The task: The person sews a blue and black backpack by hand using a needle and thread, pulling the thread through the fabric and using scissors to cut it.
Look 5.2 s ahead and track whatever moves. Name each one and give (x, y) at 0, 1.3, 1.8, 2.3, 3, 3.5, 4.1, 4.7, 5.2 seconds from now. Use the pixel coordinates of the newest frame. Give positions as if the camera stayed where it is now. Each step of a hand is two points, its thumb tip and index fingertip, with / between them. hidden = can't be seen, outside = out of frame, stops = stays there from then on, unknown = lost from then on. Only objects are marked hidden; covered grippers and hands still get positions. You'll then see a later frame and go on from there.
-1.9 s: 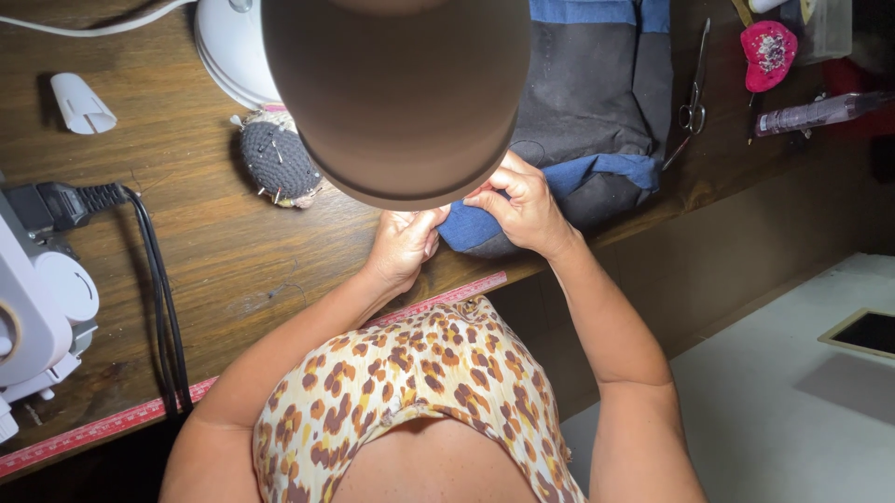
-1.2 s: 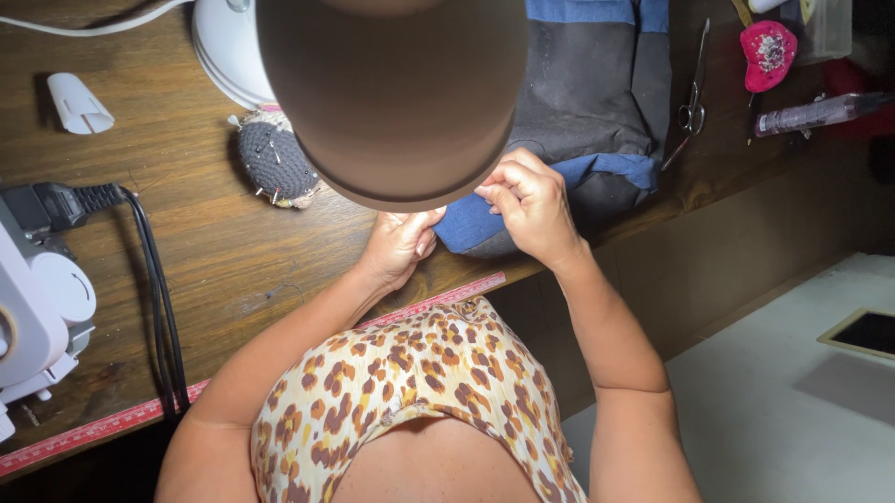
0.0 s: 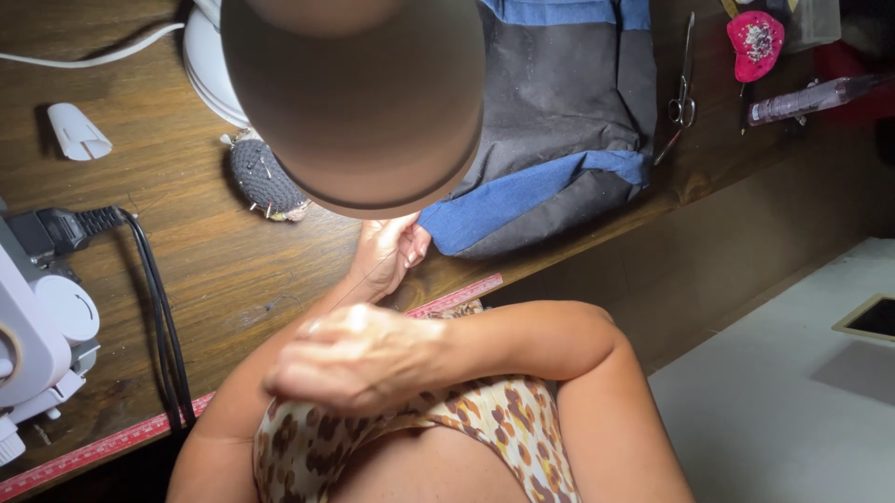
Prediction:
left hand: (420, 210)/(425, 220) (456, 197)/(441, 222) (462, 204)/(444, 232) stops
right hand: (299, 388)/(279, 382) (597, 236)/(613, 245) (495, 218)/(492, 216) (490, 216)/(487, 216) (490, 210)/(487, 213) (489, 210)/(488, 210) (486, 210)/(484, 212) (472, 200)/(480, 200) (479, 204)/(482, 206)

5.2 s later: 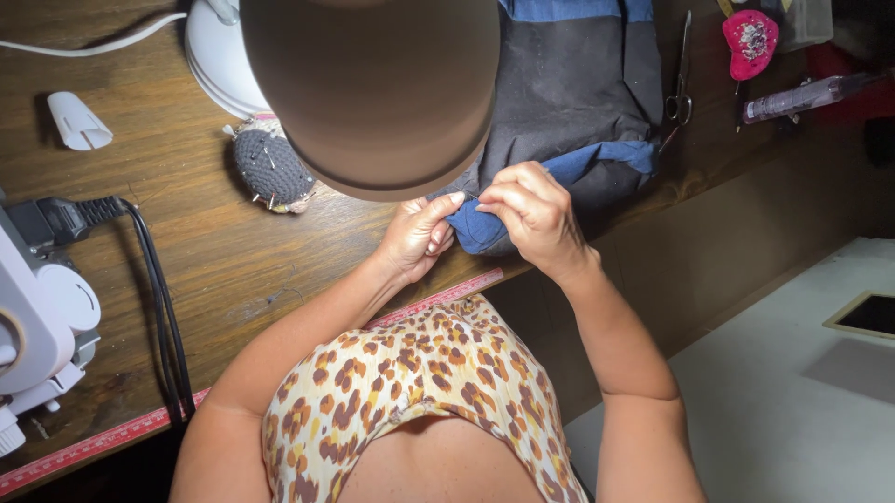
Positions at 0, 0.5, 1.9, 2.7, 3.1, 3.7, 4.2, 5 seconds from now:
blue and black backpack: (554, 98) (560, 95) (555, 91) (557, 108) (551, 99) (536, 90) (496, 100) (476, 103)
sewing needle with thread: (474, 200) hidden hidden hidden hidden hidden (419, 226) (551, 233)
left hand: (463, 195)/(441, 230) (463, 193)/(448, 220) (456, 215)/(455, 209) (475, 232)/(470, 215) (422, 221)/(424, 213) (390, 182)/(393, 190) (375, 228)/(391, 241) (457, 244)/(431, 212)
right hand: (479, 198)/(482, 199) (469, 198)/(463, 178) (346, 239)/(353, 228) (251, 407)/(226, 392) (341, 374)/(316, 369) (530, 178)/(542, 168) (534, 170)/(548, 171) (598, 248)/(585, 235)

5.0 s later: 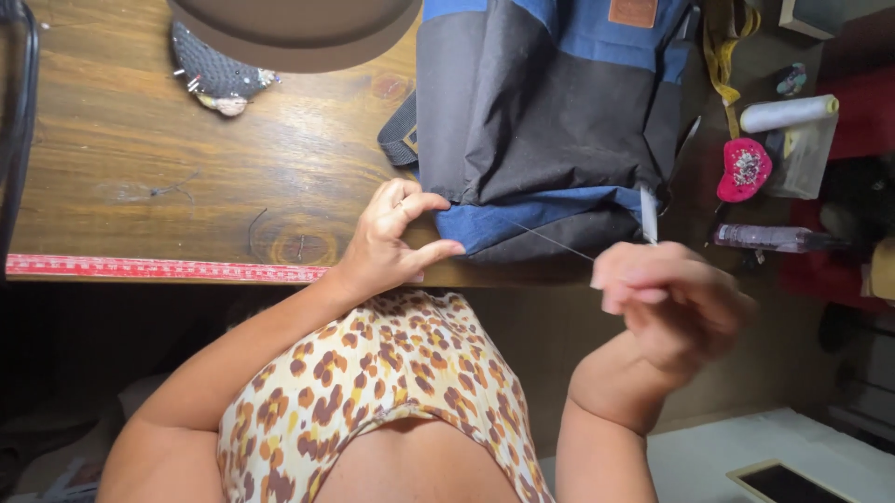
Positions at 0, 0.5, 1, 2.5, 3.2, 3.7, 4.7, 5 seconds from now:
blue and black backpack: (548, 105) (526, 109) (527, 111) (533, 116) (530, 115) stops
sewing needle with thread: (593, 260) (694, 332) (675, 352) hidden hidden hidden hidden hidden
left hand: (458, 246)/(445, 200) (443, 229)/(436, 221) (442, 230)/(445, 232) (452, 232)/(458, 218) stops
right hand: (643, 293)/(629, 275) (800, 383)/(828, 370) (711, 334)/(719, 334) (485, 206)/(469, 216) (487, 201)/(467, 212) (484, 199)/(465, 211) (480, 198)/(462, 210) (477, 196)/(461, 210)

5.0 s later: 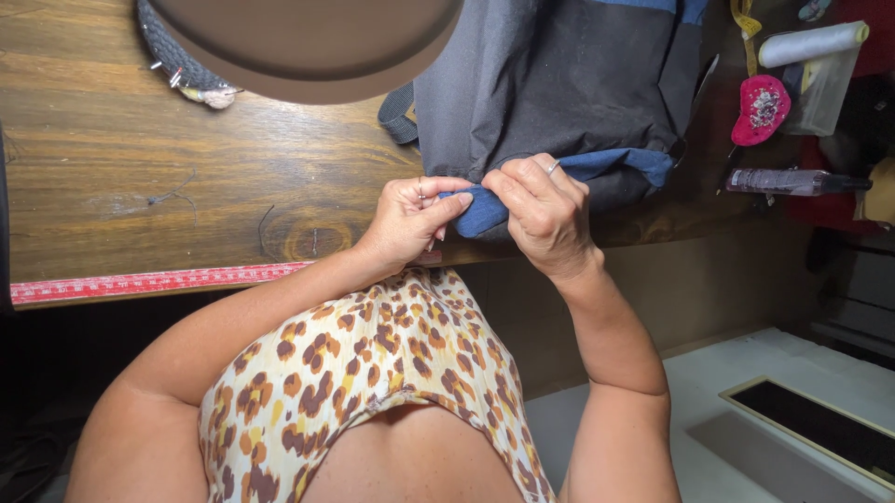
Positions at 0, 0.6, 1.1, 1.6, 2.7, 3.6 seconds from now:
right hand: (506, 168)/(487, 183) (492, 174)/(487, 183) (476, 181)/(479, 182) (483, 186)/(481, 185) (475, 186)/(481, 189) (473, 188)/(466, 187)

